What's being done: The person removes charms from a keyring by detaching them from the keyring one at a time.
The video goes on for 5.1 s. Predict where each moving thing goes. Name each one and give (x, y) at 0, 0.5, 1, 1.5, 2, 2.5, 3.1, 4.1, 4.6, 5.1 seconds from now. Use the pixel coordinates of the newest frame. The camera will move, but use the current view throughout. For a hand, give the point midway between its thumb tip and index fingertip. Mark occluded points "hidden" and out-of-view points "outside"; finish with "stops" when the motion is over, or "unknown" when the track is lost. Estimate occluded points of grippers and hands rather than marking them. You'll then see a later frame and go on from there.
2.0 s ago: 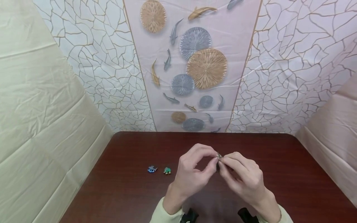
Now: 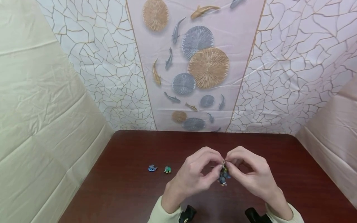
keyring with key and blue charm: (224, 166) (223, 166) (222, 166) (219, 166) (215, 163) (217, 162) stops
small gray-blue figure charm: (222, 180) (221, 179) (219, 180) (215, 179) (212, 173) (215, 174) (218, 175) stops
left hand: (224, 164) (223, 165) (222, 165) (220, 162) (216, 158) stops
right hand: (229, 163) (228, 164) (227, 164) (225, 163) (220, 164) stops

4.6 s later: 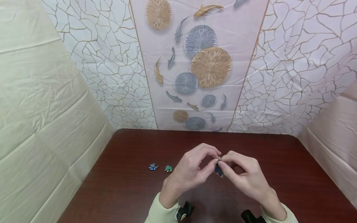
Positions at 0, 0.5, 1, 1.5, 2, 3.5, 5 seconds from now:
keyring with key and blue charm: (219, 162) (220, 161) (219, 162) (219, 161) (219, 161) (216, 161) (222, 155)
small gray-blue figure charm: (221, 173) (222, 173) hidden hidden hidden (212, 163) (206, 170)
left hand: (221, 159) (221, 159) (221, 159) (220, 159) (221, 159) (214, 154) (218, 157)
right hand: (222, 165) (223, 164) (222, 167) (222, 166) (223, 165) (221, 166) (226, 155)

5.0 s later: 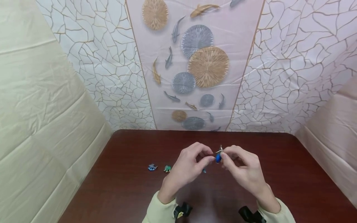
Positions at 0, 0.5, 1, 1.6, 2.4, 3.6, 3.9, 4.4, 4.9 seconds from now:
small gray-blue figure charm: (204, 170) (199, 163) (190, 163) (186, 167) (182, 170) (180, 169) (180, 169) (180, 169) hidden
left hand: (216, 156) (207, 153) (198, 153) (193, 157) (188, 162) (188, 154) (189, 151) (195, 148) (203, 149)

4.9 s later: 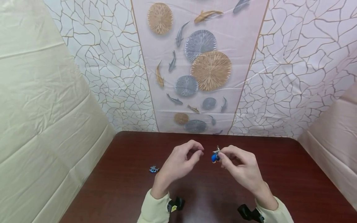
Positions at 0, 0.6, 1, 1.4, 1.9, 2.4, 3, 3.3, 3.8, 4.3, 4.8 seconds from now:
keyring with key and blue charm: (216, 155) (215, 156) (215, 157) (214, 158) (213, 158) (213, 158) (214, 159) (215, 159) (219, 162) (220, 163) (222, 165)
left hand: (205, 151) (214, 152) (217, 152) (217, 153) (215, 152) (214, 153) (216, 153) (217, 155) (220, 158) (221, 159) (223, 161)
right hand: (223, 155) (221, 157) (220, 158) (218, 160) (216, 161) (216, 162) (218, 161) (219, 162) (224, 158) (225, 160) (226, 162)

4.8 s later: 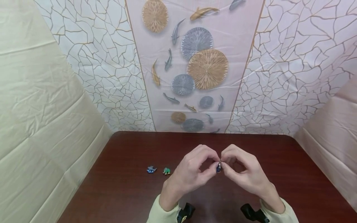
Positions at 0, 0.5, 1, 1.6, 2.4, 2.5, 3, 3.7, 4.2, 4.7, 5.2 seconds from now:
keyring with key and blue charm: (219, 165) (220, 167) (221, 169) (222, 170) (223, 172) (223, 173) (225, 175) (224, 177) (222, 173) (219, 167) (219, 165)
left hand: (221, 161) (221, 164) (222, 166) (222, 167) (223, 169) (223, 169) (224, 172) (223, 176) (222, 169) (221, 164) (219, 162)
right hand: (223, 162) (225, 165) (226, 165) (227, 167) (229, 169) (229, 170) (229, 172) (231, 177) (228, 169) (225, 171) (224, 171)

